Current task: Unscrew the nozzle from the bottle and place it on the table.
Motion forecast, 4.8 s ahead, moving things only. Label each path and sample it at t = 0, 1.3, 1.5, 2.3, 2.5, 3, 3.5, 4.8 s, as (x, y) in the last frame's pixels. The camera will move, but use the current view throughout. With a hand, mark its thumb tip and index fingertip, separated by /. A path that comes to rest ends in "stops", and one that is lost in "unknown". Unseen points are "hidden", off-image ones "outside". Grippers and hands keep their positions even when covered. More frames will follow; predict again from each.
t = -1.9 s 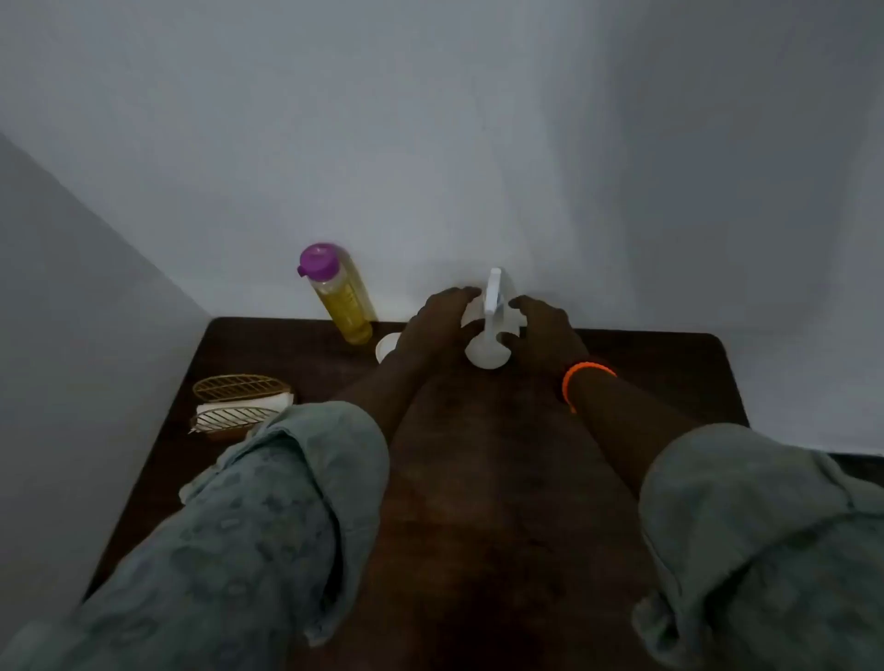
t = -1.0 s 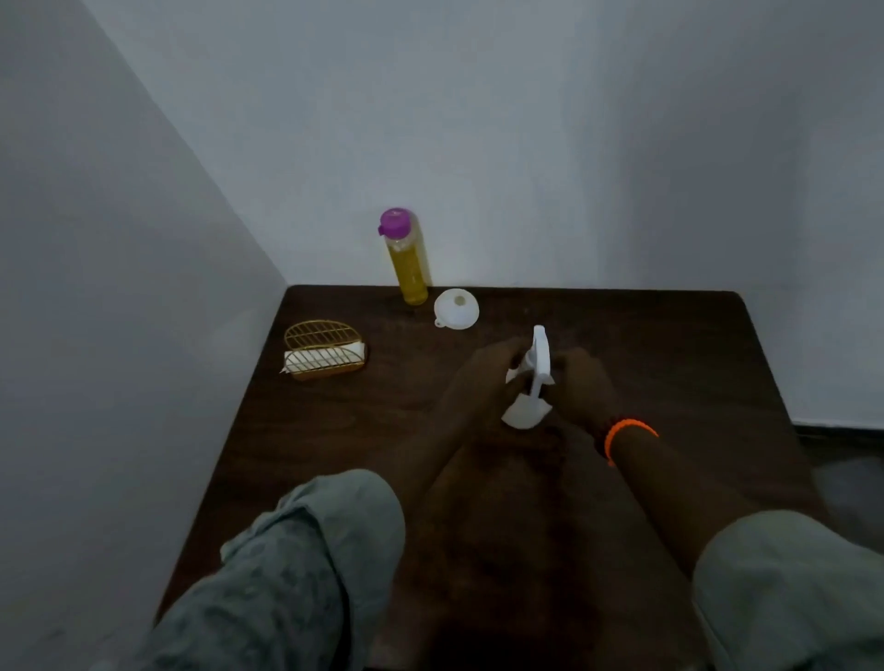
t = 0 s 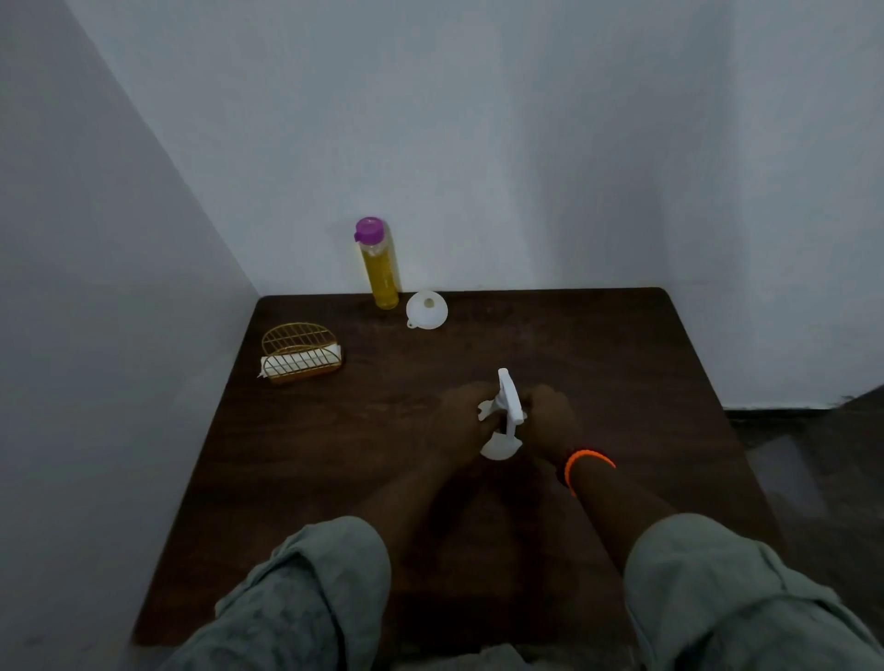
white trigger spray nozzle with tube: (508, 398) (506, 403) (507, 402) (508, 400) (508, 403) (515, 401) (518, 535) hidden
left hand: (500, 410)/(492, 403) (500, 422)/(494, 409) (498, 418)/(496, 404) (506, 409)/(497, 391) (506, 417)/(499, 408) (510, 412)/(506, 392) (514, 512)/(531, 487) unknown
right hand: (511, 422)/(517, 409) (506, 431)/(512, 418) (505, 430)/(512, 419) (509, 427)/(515, 415) (511, 427)/(518, 414) (512, 430)/(516, 423) (494, 426)/(502, 423) (490, 432)/(502, 416)

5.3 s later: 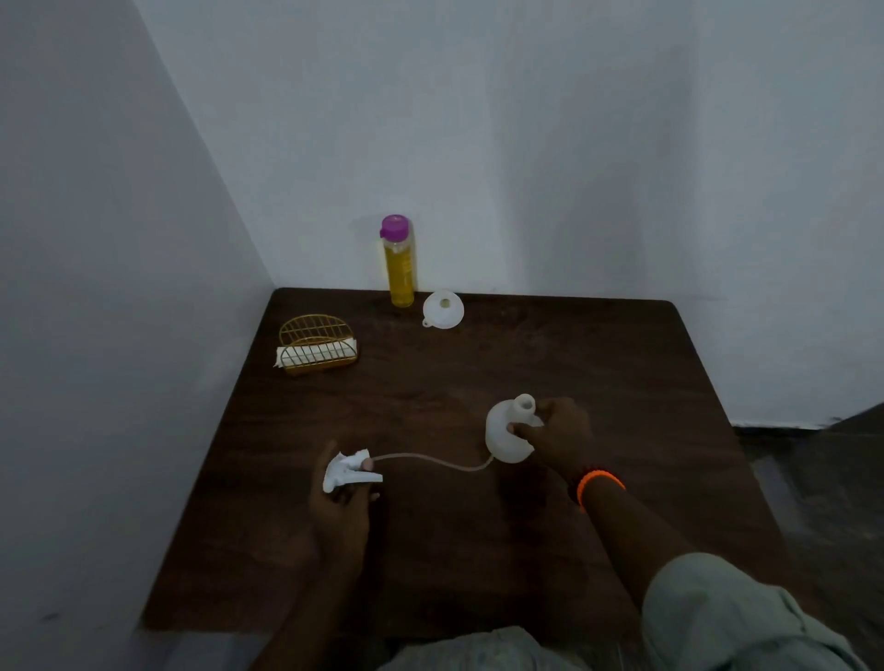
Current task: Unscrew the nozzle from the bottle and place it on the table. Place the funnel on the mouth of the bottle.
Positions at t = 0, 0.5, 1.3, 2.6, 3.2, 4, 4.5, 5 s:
white trigger spray nozzle with tube: hidden (358, 484) (379, 492) stops
white plastic funnel: (443, 310) (443, 310) (443, 310) (447, 302) (498, 304) (535, 382) (530, 390) (530, 388)
right hand: (510, 427)/(521, 414) (509, 428)/(521, 416) (507, 436)/(520, 412) (469, 320)/(459, 306) (525, 293)/(520, 302) (565, 371)/(562, 384) (557, 378)/(558, 392) (570, 333)/(573, 369)

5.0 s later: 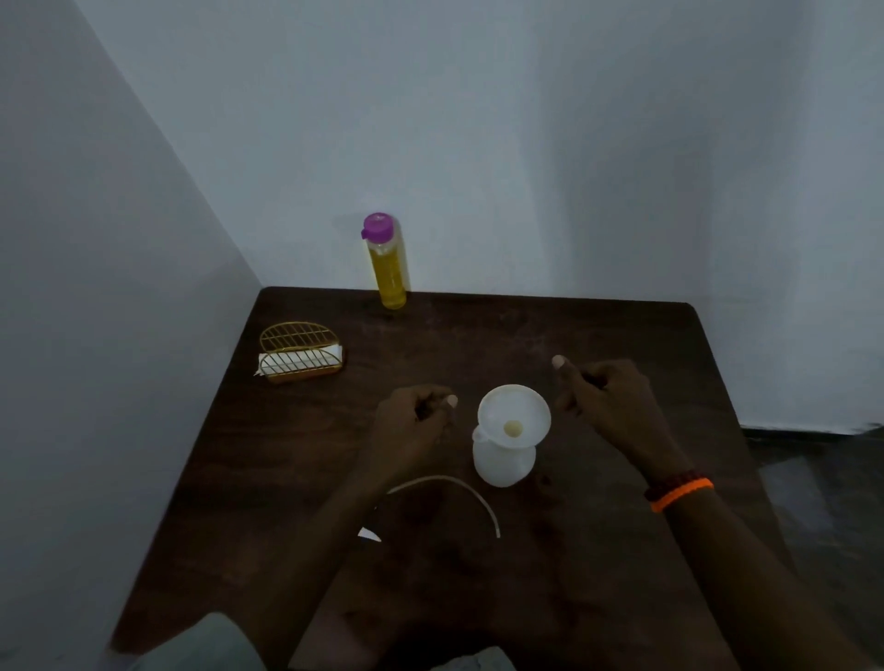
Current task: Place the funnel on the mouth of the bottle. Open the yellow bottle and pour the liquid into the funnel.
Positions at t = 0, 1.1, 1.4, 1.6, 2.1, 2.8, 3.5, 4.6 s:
tall clear bottle of yellow liquid: (388, 273) (390, 272) (400, 292) (407, 308) (427, 320) (429, 330) (427, 338) (425, 330)
purple bottle cap: (378, 227) (380, 228) (389, 236) (398, 242) (414, 252) (413, 251) (407, 262) (405, 250)
left hand: (451, 398)/(455, 392) (398, 238)/(374, 225) (405, 254)/(388, 230) (417, 263)/(400, 229) (436, 274)/(415, 224) (425, 268)/(383, 221) (446, 276)/(402, 207) (429, 270)/(402, 221)
right hand: (560, 360)/(562, 400) (404, 280)/(407, 259) (396, 285)/(387, 260) (399, 297)/(395, 274) (412, 317)/(417, 286) (399, 315)/(422, 299) (399, 327)/(414, 299) (404, 323)/(416, 297)

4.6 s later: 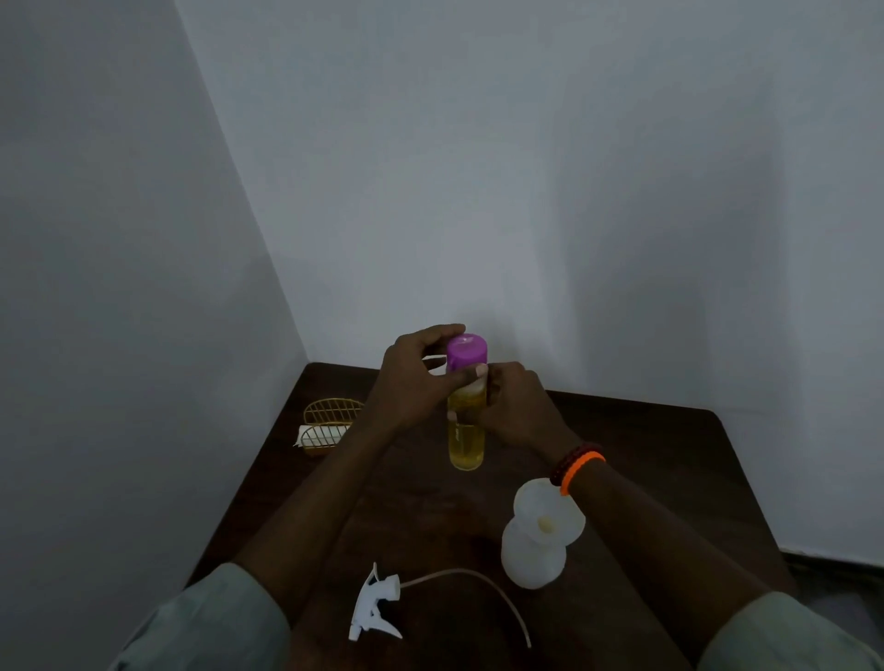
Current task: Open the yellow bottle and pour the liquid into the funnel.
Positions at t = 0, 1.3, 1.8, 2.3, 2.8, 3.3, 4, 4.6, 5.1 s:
tall clear bottle of yellow liquid: (467, 418) (504, 424) (564, 413) (619, 466) (608, 477) (609, 471) (613, 470) stops
purple bottle cap: (467, 351) (426, 512) stops
left hand: (483, 368)/(460, 325) (431, 534)/(425, 493) (488, 478)/(485, 496) (526, 498)/(529, 509) (522, 495)/(528, 503) (519, 493)/(527, 506) stops
right hand: (452, 411)/(463, 388) (493, 435)/(502, 407) (552, 425)/(562, 394) (602, 482)/(609, 440) (600, 500)/(596, 442) (608, 500)/(594, 448) (603, 503)/(587, 450) (603, 498)/(588, 446) (609, 495)/(587, 446)

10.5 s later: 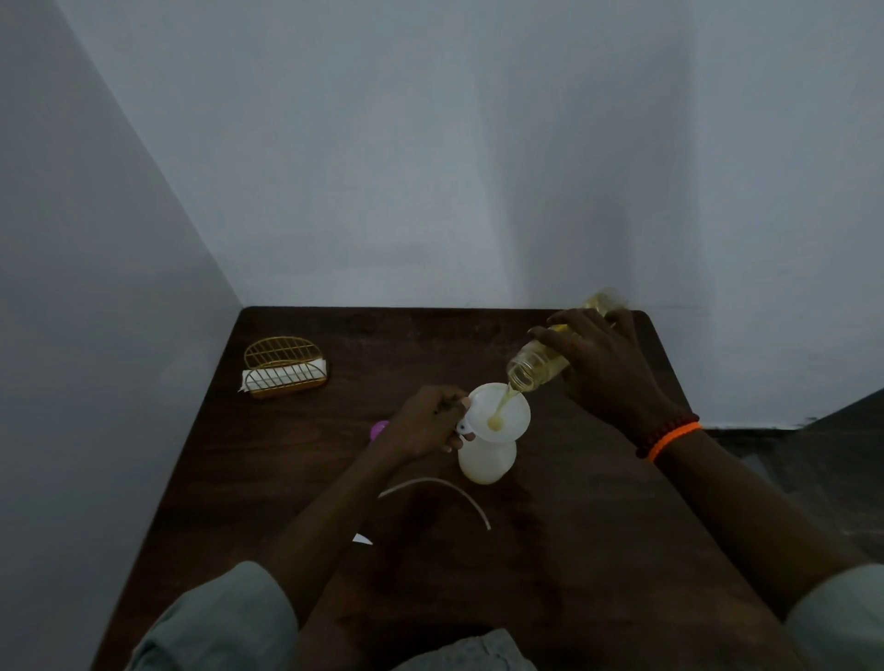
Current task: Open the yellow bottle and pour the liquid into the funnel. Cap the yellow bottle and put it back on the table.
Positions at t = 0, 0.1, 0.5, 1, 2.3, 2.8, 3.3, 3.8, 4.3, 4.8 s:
tall clear bottle of yellow liquid: (564, 343) (563, 344) (565, 343) (568, 341) (569, 339) (572, 333) (574, 330) (570, 339) (552, 371) (548, 385)
left hand: (465, 398)/(474, 409) (464, 399)/(473, 409) (465, 399)/(473, 408) (465, 397)/(475, 410) (465, 398)/(475, 409) (466, 398)/(476, 408) (468, 398)/(477, 409) (469, 397)/(476, 410) (469, 400)/(471, 413) (419, 390)/(410, 406)
right hand: (561, 374)/(539, 331) (561, 375)/(539, 331) (565, 373)/(540, 330) (564, 370)/(541, 329) (564, 367)/(543, 328) (568, 364)/(544, 324) (572, 358)/(548, 319) (562, 371)/(542, 329) (541, 393)/(530, 347) (532, 399)/(537, 362)

